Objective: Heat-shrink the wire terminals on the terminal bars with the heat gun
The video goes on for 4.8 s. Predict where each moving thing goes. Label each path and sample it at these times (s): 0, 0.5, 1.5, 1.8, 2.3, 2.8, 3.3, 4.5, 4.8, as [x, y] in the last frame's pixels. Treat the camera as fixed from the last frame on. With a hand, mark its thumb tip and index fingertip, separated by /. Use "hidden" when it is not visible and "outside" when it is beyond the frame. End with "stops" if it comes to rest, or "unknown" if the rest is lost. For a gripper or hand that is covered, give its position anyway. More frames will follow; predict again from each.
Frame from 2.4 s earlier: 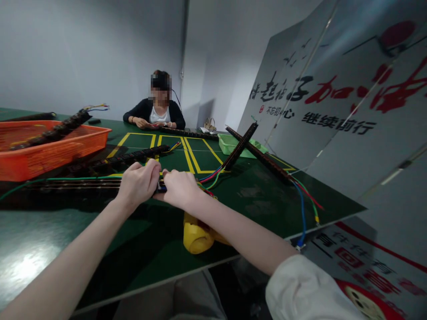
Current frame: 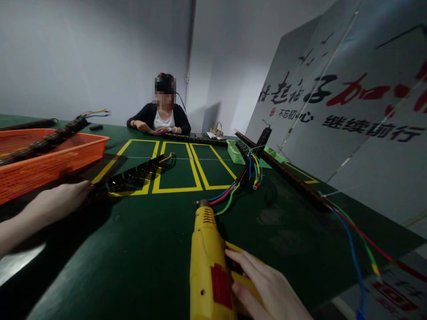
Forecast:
yellow heat gun: [211, 264] [213, 268] [213, 299] [188, 313] [164, 318] [186, 304] [223, 292] [165, 300] [174, 301]
black terminal bar with short wires: [96, 208] [75, 248] [3, 264] outside outside outside outside outside outside
right hand: [232, 283]/[225, 256] [246, 293]/[232, 268] outside/[240, 310] outside outside outside/[205, 285] outside/[258, 297] outside outside

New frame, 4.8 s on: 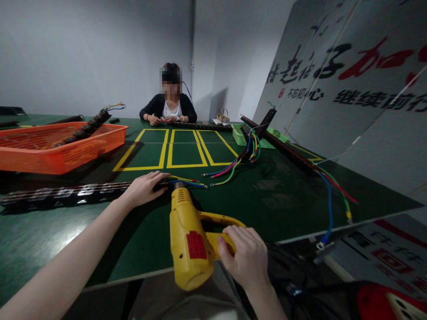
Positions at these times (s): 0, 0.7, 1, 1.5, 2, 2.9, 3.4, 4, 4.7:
yellow heat gun: [189, 238] [220, 235] [213, 232] [175, 237] [176, 235] [220, 234] [207, 231] [174, 238] [191, 237]
black terminal bar with short wires: [87, 194] [89, 194] [87, 194] [94, 192] [97, 192] [93, 192] [92, 192] [91, 193] [89, 194]
right hand: [223, 236]/[224, 240] [231, 290]/[234, 220] [212, 291]/[220, 209] [172, 293]/[177, 214] [172, 295]/[180, 216] [214, 278]/[224, 211] [202, 282]/[211, 207] [164, 306]/[178, 212] [184, 303]/[193, 214]

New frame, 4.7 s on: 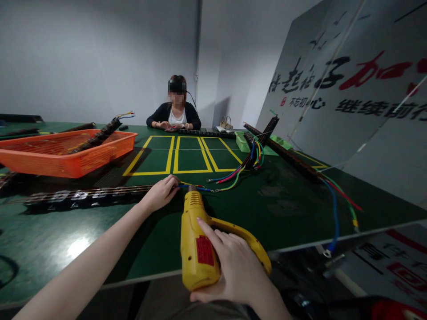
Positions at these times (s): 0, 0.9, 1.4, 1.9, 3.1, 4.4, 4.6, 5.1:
yellow heat gun: [198, 240] [212, 236] [183, 242] [184, 240] [183, 237] [208, 241] [201, 238] [187, 237]
black terminal bar with short wires: [103, 196] [103, 196] [103, 197] [102, 194] [128, 191] [107, 195] [110, 194] [112, 192]
right hand: [192, 304]/[200, 217] [205, 293]/[215, 216] [173, 303]/[185, 217] [179, 298]/[186, 218] [171, 295]/[184, 220] [199, 300]/[213, 217] [188, 302]/[203, 216] [175, 296]/[189, 214]

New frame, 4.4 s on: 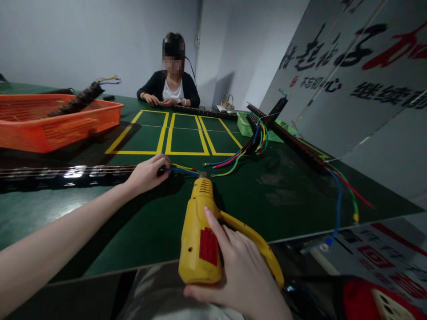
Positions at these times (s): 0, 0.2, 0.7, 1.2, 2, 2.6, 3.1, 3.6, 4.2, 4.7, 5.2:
yellow heat gun: [202, 233] [193, 229] [177, 229] [203, 224] [173, 217] [195, 215] [196, 215] [173, 221] [206, 220] [181, 222] [191, 220]
black terminal bar with short wires: [80, 176] [83, 175] [85, 173] [89, 172] [86, 170] [74, 175] stops
left hand: [168, 172]/[169, 169] [169, 171]/[169, 169] [171, 167]/[174, 166] stops
right hand: [187, 297]/[208, 207] [175, 301]/[197, 205] [159, 297]/[180, 203] [190, 286]/[211, 201] [154, 279]/[177, 196] [182, 271]/[200, 194] [181, 269]/[203, 197] [154, 288]/[178, 200] [193, 274]/[212, 201] [164, 284]/[187, 200] [177, 280]/[197, 199]

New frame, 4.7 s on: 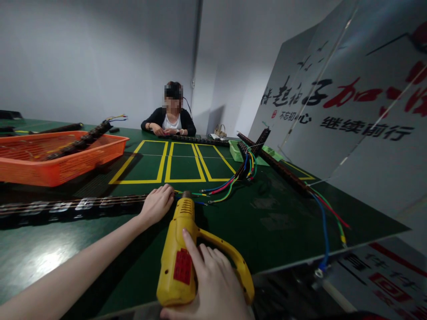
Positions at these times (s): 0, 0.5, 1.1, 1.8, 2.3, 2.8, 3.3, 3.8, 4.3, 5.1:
yellow heat gun: [179, 252] [189, 250] [211, 245] [153, 247] [177, 247] [202, 238] [172, 244] [180, 246] [202, 238] [165, 245]
left hand: [173, 194]/[173, 196] [173, 194]/[173, 195] [167, 191]/[168, 191] [166, 185]/[164, 188] [166, 188]/[167, 189] [166, 187]/[167, 190] [167, 187]/[168, 190] [167, 188]/[168, 191] [167, 188]/[168, 192] [168, 193]/[169, 192]
right hand: outside/[186, 229] [176, 319]/[194, 227] [200, 291]/[218, 225] outside/[158, 224] [160, 319]/[180, 226] [192, 291]/[207, 219] [158, 309]/[177, 223] [165, 312]/[183, 225] [192, 288]/[205, 219] [143, 309]/[171, 223]

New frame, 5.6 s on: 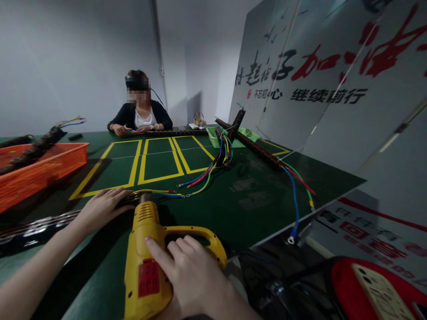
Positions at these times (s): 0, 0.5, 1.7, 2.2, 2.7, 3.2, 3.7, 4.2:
yellow heat gun: [147, 261] [152, 252] stops
black terminal bar with short wires: [57, 227] hidden [167, 138] [227, 132] [223, 129] [223, 131] [223, 129] [221, 134]
long terminal bar with long wires: [250, 144] [250, 144] [250, 144] [250, 144] [250, 144] [250, 144] [250, 144] [236, 148]
right hand: outside/[147, 239] [140, 230]/[151, 196] [204, 134]/[207, 117] [233, 135]/[241, 131] [229, 139]/[235, 136] [226, 146]/[230, 142] [228, 144]/[233, 139] [233, 157]/[239, 151]

